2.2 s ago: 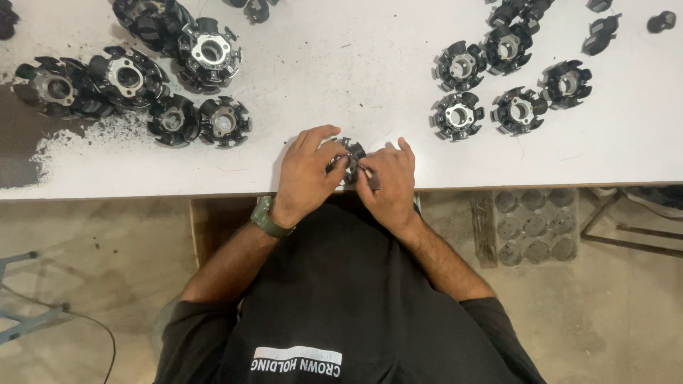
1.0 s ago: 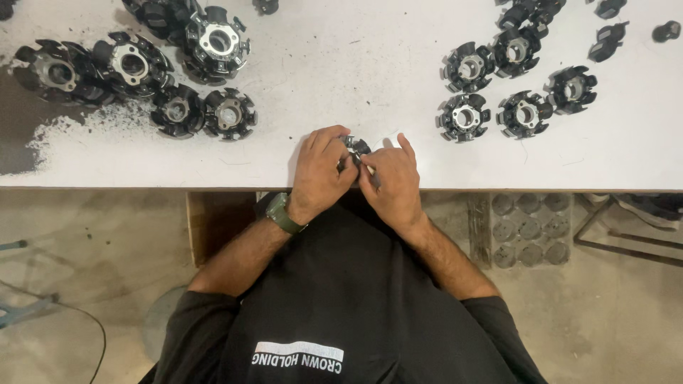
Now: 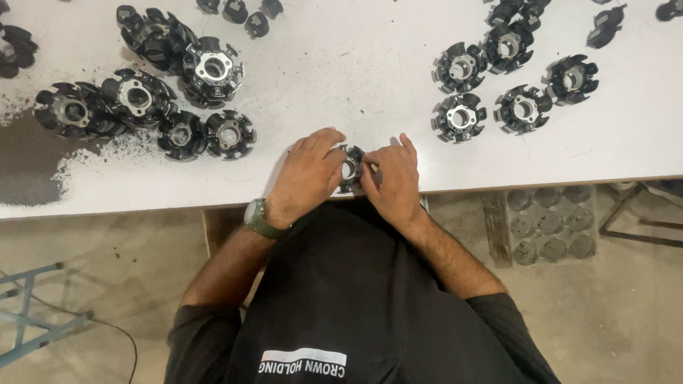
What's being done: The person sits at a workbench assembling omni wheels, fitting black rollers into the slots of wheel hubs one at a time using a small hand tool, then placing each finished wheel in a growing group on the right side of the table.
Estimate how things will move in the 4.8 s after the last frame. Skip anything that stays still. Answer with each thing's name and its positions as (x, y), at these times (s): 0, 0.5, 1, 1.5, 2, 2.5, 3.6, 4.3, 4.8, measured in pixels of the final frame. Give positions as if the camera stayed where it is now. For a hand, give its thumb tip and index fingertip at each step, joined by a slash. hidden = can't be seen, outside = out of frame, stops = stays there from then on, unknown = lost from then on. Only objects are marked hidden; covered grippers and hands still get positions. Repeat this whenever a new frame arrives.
small hand tool with blade: (372, 167) (365, 175) (364, 178) (421, 155) (455, 119) (454, 117) (385, 165) (366, 161) (363, 173)
black wheel with metal hub: (345, 169) (346, 170) (347, 173) (400, 150) (438, 118) stops
black wheel with metal hub: (228, 134) (228, 134) (228, 134) (229, 131) (281, 148) (271, 146) (339, 166) stops
black wheel with metal hub: (181, 135) (181, 135) (181, 135) (174, 136) (226, 133) (247, 118) stops
black wheel with metal hub: (459, 117) (459, 117) (459, 117) (459, 117) (485, 103) stops
left hand: (339, 167)/(342, 158) (340, 161)/(341, 154) (339, 169)/(337, 162) (275, 136)/(235, 115) (311, 157)/(266, 112) (302, 158)/(247, 114) (355, 179)/(335, 154) (330, 177)/(329, 163) (343, 168)/(340, 160)
right hand: (366, 165)/(368, 157) (359, 175)/(361, 167) (357, 177)/(359, 171) (409, 149)/(415, 143) (445, 112)/(452, 108) (446, 114)/(453, 107) (386, 168)/(393, 161) (360, 163)/(364, 154) (360, 175)/(361, 165)

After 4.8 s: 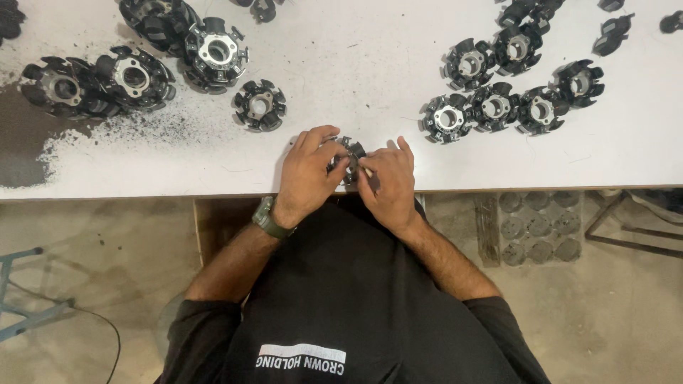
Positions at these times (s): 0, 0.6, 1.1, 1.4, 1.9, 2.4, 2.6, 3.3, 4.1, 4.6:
small hand tool with blade: (365, 169) (364, 170) (363, 173) (364, 170) (373, 162) (368, 164) (368, 164) (362, 174) (444, 134) (409, 149)
black wheel with metal hub: (447, 117) (447, 117) (447, 117) (447, 117) (447, 117) (447, 117) (447, 117) (447, 117) (471, 108) (527, 91)
black wheel with metal hub: (341, 161) (342, 162) (342, 163) (343, 161) (342, 163) (343, 166) (344, 167) (346, 169) (428, 132) (478, 111)
black wheel with metal hub: (259, 106) (259, 106) (259, 106) (259, 106) (259, 106) (259, 106) (259, 106) (259, 106) (252, 109) (349, 150)
left hand: (344, 163)/(342, 155) (347, 161)/(342, 157) (344, 163)/(339, 161) (343, 160)/(338, 155) (342, 156)/(338, 146) (334, 159)/(334, 151) (340, 165)/(342, 152) (333, 162)/(333, 156) (281, 123)/(236, 93) (346, 176)/(332, 114)
right hand: (361, 170)/(364, 161) (359, 169)/(361, 161) (358, 171)/(359, 164) (361, 169)/(362, 161) (363, 161)/(367, 154) (361, 163)/(363, 156) (360, 162)/(363, 155) (356, 171)/(357, 164) (435, 128)/(442, 122) (409, 153)/(416, 145)

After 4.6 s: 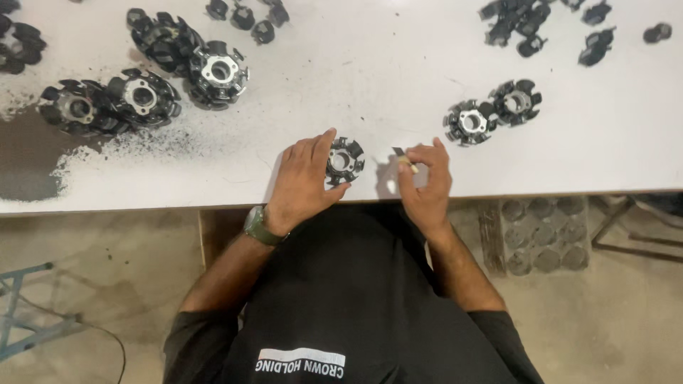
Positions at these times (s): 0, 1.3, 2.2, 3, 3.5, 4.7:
small hand tool with blade: (406, 160) (368, 175) (367, 174) (371, 164) (368, 165) (362, 176)
left hand: (345, 187)/(329, 128) (344, 166)/(343, 158) (344, 166)/(340, 164) (344, 166)/(335, 154) (338, 159)/(339, 148) (331, 169)/(332, 163)
right hand: (406, 165)/(412, 156) (363, 174)/(364, 165) (361, 174)/(364, 167) (364, 162)/(369, 155) (360, 164)/(363, 157) (356, 175)/(356, 167)

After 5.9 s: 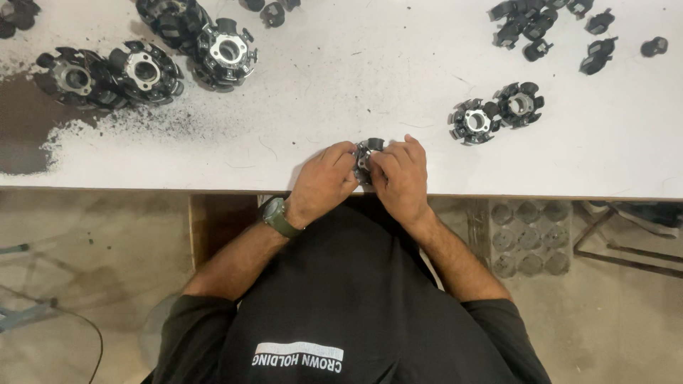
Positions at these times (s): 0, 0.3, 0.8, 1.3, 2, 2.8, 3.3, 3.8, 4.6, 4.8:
small hand tool with blade: (375, 157) (437, 146) (500, 114) (384, 170) (365, 167) (366, 167) (361, 161) (374, 162) stops
black wheel with metal hub: (519, 105) (519, 105) (579, 84) stops
black wheel with metal hub: (475, 122) (475, 122) (538, 93) stops
black wheel with metal hub: (368, 161) (423, 140) (493, 105) stops
black wheel with metal hub: (227, 51) (227, 51) (228, 77) (346, 159) (347, 159) (347, 160) (347, 158) (346, 160) (347, 165) (348, 166)
left hand: (349, 169)/(352, 159) (286, 88)/(248, 50) (260, 99)/(232, 20) (352, 183)/(355, 138) (347, 165)/(346, 159) (349, 160)/(346, 156) (349, 156)/(347, 151) (349, 160)/(343, 147) (342, 162)/(345, 154) (348, 160)/(350, 151)
right hand: (375, 162)/(375, 156) (426, 138)/(429, 136) (488, 103)/(496, 99) (382, 172)/(390, 165) (361, 166)/(364, 159) (363, 166)/(363, 158) (362, 164)/(363, 156) stops

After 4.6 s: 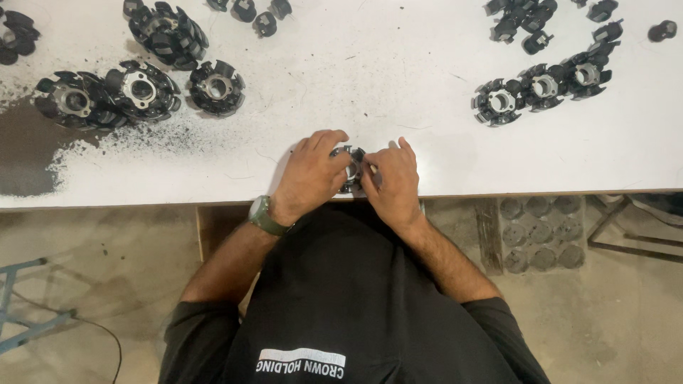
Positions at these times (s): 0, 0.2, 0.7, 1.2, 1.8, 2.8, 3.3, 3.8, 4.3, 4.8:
small hand tool with blade: (372, 167) (373, 167) (367, 176) (365, 177) (461, 128) (373, 166) (367, 168) (366, 166) (366, 168) (376, 167)
black wheel with metal hub: (346, 170) (347, 170) (351, 172) (350, 172) (443, 125) (456, 125) stops
black wheel with metal hub: (216, 86) (216, 86) (216, 86) (216, 86) (215, 81) (342, 158) stops
left hand: (342, 166)/(344, 159) (348, 164)/(349, 155) (343, 166)/(342, 158) (342, 171)/(341, 162) (256, 85)/(194, 29) (320, 175)/(315, 160) (347, 160)/(343, 152) (351, 161)/(347, 156) (346, 161)/(343, 158) (340, 159)/(335, 149)
right hand: (366, 167)/(367, 159) (366, 165)/(368, 158) (362, 176)/(364, 167) (360, 174)/(360, 167) (452, 123)/(460, 117) (366, 165)/(369, 157) (363, 167)/(364, 159) (362, 165)/(363, 159) (362, 168)/(364, 161) (368, 165)/(371, 159)

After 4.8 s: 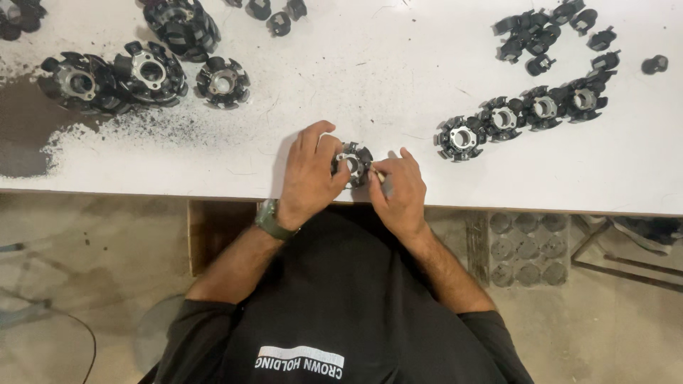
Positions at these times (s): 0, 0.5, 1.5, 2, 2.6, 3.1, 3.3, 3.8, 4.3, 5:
small hand tool with blade: (379, 174) (376, 168) (374, 167) (371, 179) (366, 180) (370, 178) (368, 177) (368, 179) (410, 171) (453, 135)
black wheel with metal hub: (349, 164) (348, 166) (347, 166) (355, 172) (352, 173) (355, 171) (356, 171) (357, 172) (396, 161) (434, 131)
black wheel with metal hub: (222, 82) (222, 82) (222, 82) (222, 82) (222, 82) (222, 82) (222, 82) (222, 82) (222, 82) (288, 118)
left hand: (344, 163)/(340, 153) (350, 157)/(350, 146) (341, 159)/(344, 151) (346, 162)/(348, 153) (340, 170)/(340, 163) (341, 168)/(343, 160) (341, 168)/(343, 160) (343, 169)/(343, 161) (282, 131)/(264, 117) (301, 138)/(277, 84)
right hand: (371, 171)/(375, 165) (370, 166)/(374, 161) (368, 166)/(372, 160) (364, 176)/(369, 171) (359, 177)/(362, 170) (363, 176)/(367, 169) (363, 177)/(366, 170) (361, 176)/(362, 168) (398, 161)/(402, 157) (443, 131)/(452, 127)

